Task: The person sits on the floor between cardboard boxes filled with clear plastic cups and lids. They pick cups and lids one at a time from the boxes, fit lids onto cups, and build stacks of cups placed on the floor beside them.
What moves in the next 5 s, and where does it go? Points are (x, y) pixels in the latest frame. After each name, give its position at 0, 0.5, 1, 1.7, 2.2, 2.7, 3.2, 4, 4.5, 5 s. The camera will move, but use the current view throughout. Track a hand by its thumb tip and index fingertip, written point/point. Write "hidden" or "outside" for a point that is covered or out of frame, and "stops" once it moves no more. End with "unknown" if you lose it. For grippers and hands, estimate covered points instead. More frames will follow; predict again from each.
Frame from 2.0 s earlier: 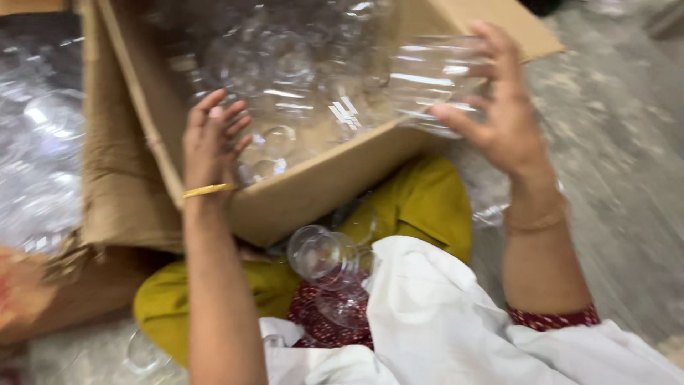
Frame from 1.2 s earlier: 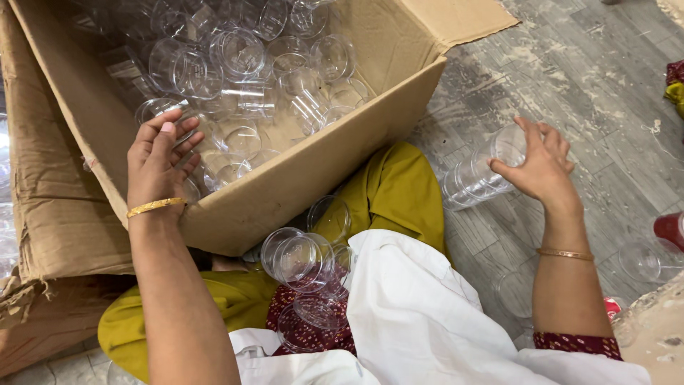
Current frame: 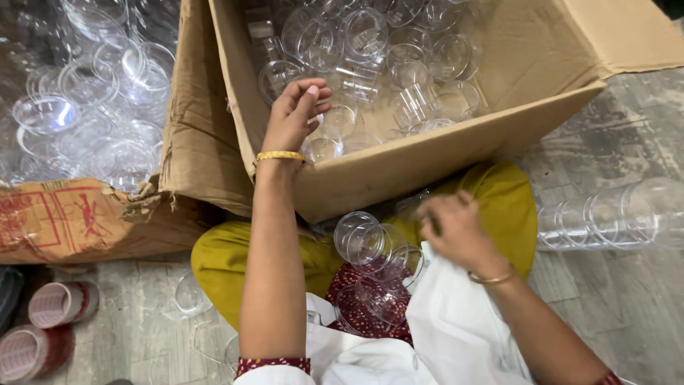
clear plastic cup with lid: (373, 248) (395, 259) (344, 120) (330, 90) (324, 97) (326, 96) (326, 97) (319, 90) (508, 79) outside
left hand: (315, 90)/(322, 85) (318, 89)/(327, 84) (279, 69)/(309, 57) (282, 68)/(307, 73) (294, 74)/(298, 76) (294, 73)/(301, 80) (293, 73)/(302, 81) (302, 78)/(289, 46) (304, 79)/(308, 70) (321, 92)/(323, 85)
right hand: (430, 223)/(425, 216) (365, 230)/(364, 226) (323, 39)/(320, 68) (342, 57)/(340, 39) (330, 126)/(343, 32) (330, 133)/(325, 47) (330, 136)/(324, 51) (333, 110)/(333, 49) (486, 123)/(554, 36) (661, 202)/outside

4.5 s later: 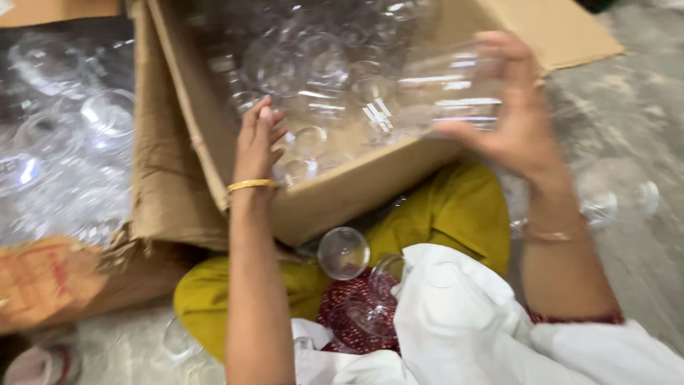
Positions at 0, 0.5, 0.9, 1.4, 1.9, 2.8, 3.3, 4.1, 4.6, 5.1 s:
clear plastic cup with lid: (451, 91) (656, 175) (649, 175) (674, 173) stops
clear plastic cup: hidden (387, 117) (387, 117) (387, 117) hidden hidden (290, 127) (266, 128) (273, 124) (282, 129)
round clear plastic lid: (343, 253) (343, 253) (343, 253) (343, 253) (343, 253) (343, 253) (343, 253) (343, 263) (287, 122) (303, 122)
left hand: (266, 110)/(269, 100) (285, 120)/(287, 112) (288, 124)/(288, 114) (290, 125)/(289, 114) (296, 130)/(294, 120) (300, 134)/(296, 123) (288, 114)/(236, 100) (212, 114)/(230, 106) (229, 109)/(253, 104) (251, 108)/(264, 111)
right hand: (439, 132)/(484, 49) (613, 182)/(679, 166) (607, 184)/(669, 162) (631, 164)/outside (347, 121)/(334, 96) (384, 125)/(369, 115) (312, 126)/(308, 131) (345, 293)/(316, 250) (289, 150)/(296, 113) (296, 152)/(296, 73)

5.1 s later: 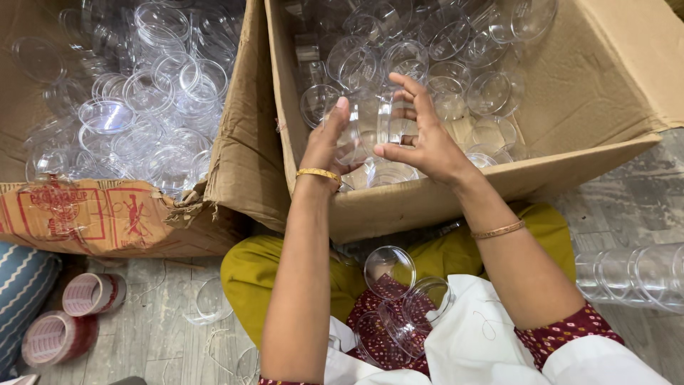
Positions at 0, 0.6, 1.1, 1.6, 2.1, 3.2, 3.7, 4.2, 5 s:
clear plastic cup with lid: (657, 276) (657, 276) (657, 276) (657, 276) (657, 276) (657, 276) (657, 276) outside outside
clear plastic cup: (361, 128) (364, 131) (366, 132) (368, 132) (607, 160) outside outside outside outside
round clear plastic lid: (385, 126) (387, 131) (388, 130) (389, 132) (640, 155) outside outside outside outside
stack of clear lidded cups: (625, 277) (625, 277) (625, 277) (625, 277) (625, 277) (625, 277) (625, 277) outside outside
left hand: (341, 103)/(345, 107) (348, 105)/(354, 114) (350, 108)/(356, 120) (353, 111)/(355, 112) (352, 122)/(352, 117) (359, 124)/(361, 121) (359, 124)/(361, 121) (359, 126)/(361, 123) (362, 131)/(361, 124)
right hand: (375, 155)/(394, 78) (370, 165)/(380, 90) (371, 166)/(381, 95) (372, 166)/(379, 94) (597, 195)/(660, 145) outside outside (577, 276)/(589, 286) (648, 214)/(673, 211)

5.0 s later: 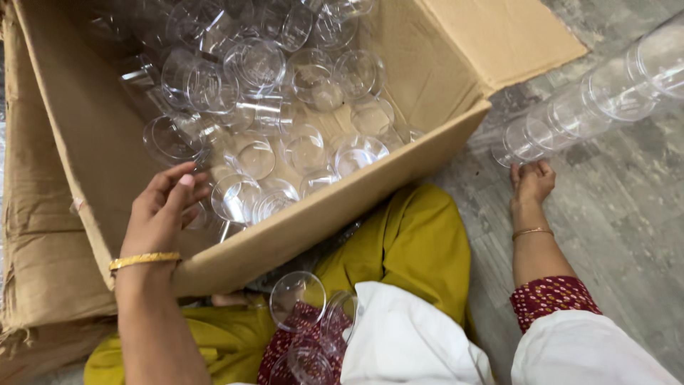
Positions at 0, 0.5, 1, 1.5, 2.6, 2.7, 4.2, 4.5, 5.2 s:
clear plastic cup with lid: (593, 103) (604, 53) (612, 27) hidden hidden hidden hidden hidden hidden
clear plastic cup with lid: (628, 86) (636, 19) (637, 4) hidden hidden hidden hidden hidden hidden
stack of clear lidded cups: (572, 115) (584, 68) (598, 37) (561, 75) hidden hidden hidden hidden hidden
left hand: (189, 179)/(193, 166) (191, 185)/(195, 172) (195, 189)/(200, 177) (208, 184)/(208, 169) (161, 86)/(121, 69) (166, 75)/(114, 52) (184, 109)/(184, 89) (191, 140)/(186, 117) (166, 104)/(159, 95)
right hand: (526, 157)/(547, 148) (526, 112)/(546, 107) (543, 88)/(539, 83) (453, 187)/(451, 174) (216, 63)/(186, 9) (211, 54)/outside (284, 27)/outside (259, 8)/outside (285, 82)/(270, 60)

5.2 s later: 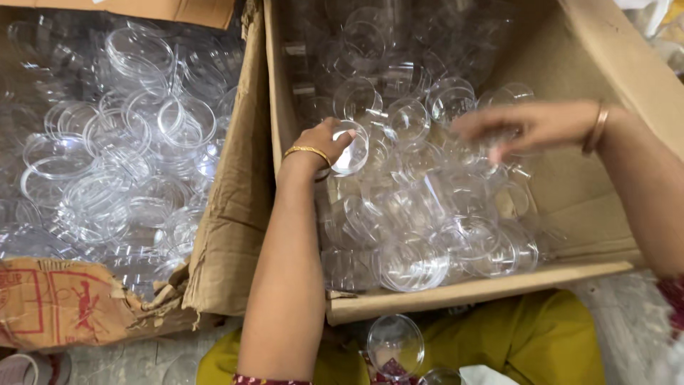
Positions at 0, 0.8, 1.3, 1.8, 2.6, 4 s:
bunch of clear plastic lids: hidden hidden hidden (185, 124) (185, 124) (135, 62)
left hand: (353, 134)/(340, 122) (360, 164)/(347, 150) (380, 221)/(377, 205) (385, 206)/(383, 191) (178, 165)/(175, 175) (147, 67)/(95, 57)
right hand: (490, 159)/(463, 128) (436, 203)/(425, 170) (448, 232)/(429, 187) (446, 237)/(438, 204) (448, 237)/(438, 197) (448, 228)/(439, 181)

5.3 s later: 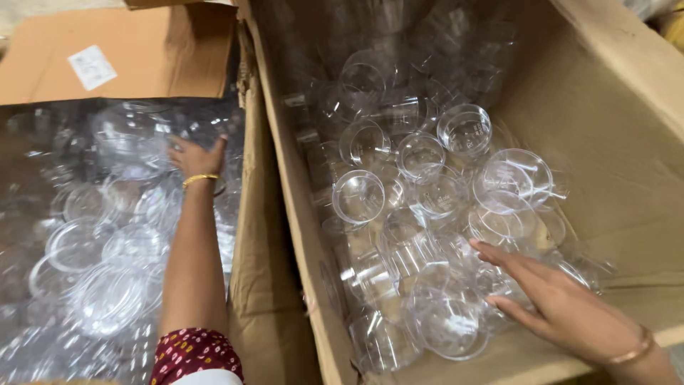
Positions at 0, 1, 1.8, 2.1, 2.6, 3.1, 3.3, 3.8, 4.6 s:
bunch of clear plastic lids: (200, 128) (194, 200) outside stops
bunch of clear plastic lids: hidden hidden hidden hidden (216, 238) (221, 234) (219, 235) (215, 239) (183, 210)
left hand: (232, 129)/(163, 126) (200, 229)/(165, 189) (222, 268)/(202, 236) (215, 219)/(176, 226) (219, 216)/(210, 219) (238, 216)/(228, 207) (231, 215)/(225, 213) (233, 237)/(236, 227) (183, 222)/(189, 197)
right hand: (492, 302)/(474, 242) (493, 299)/(464, 245) (489, 299)/(465, 251) (488, 294)/(461, 244) (488, 287)/(459, 245) (483, 294)/(456, 245) (484, 294)/(454, 245) (485, 293)/(455, 245) (487, 293)/(459, 247)

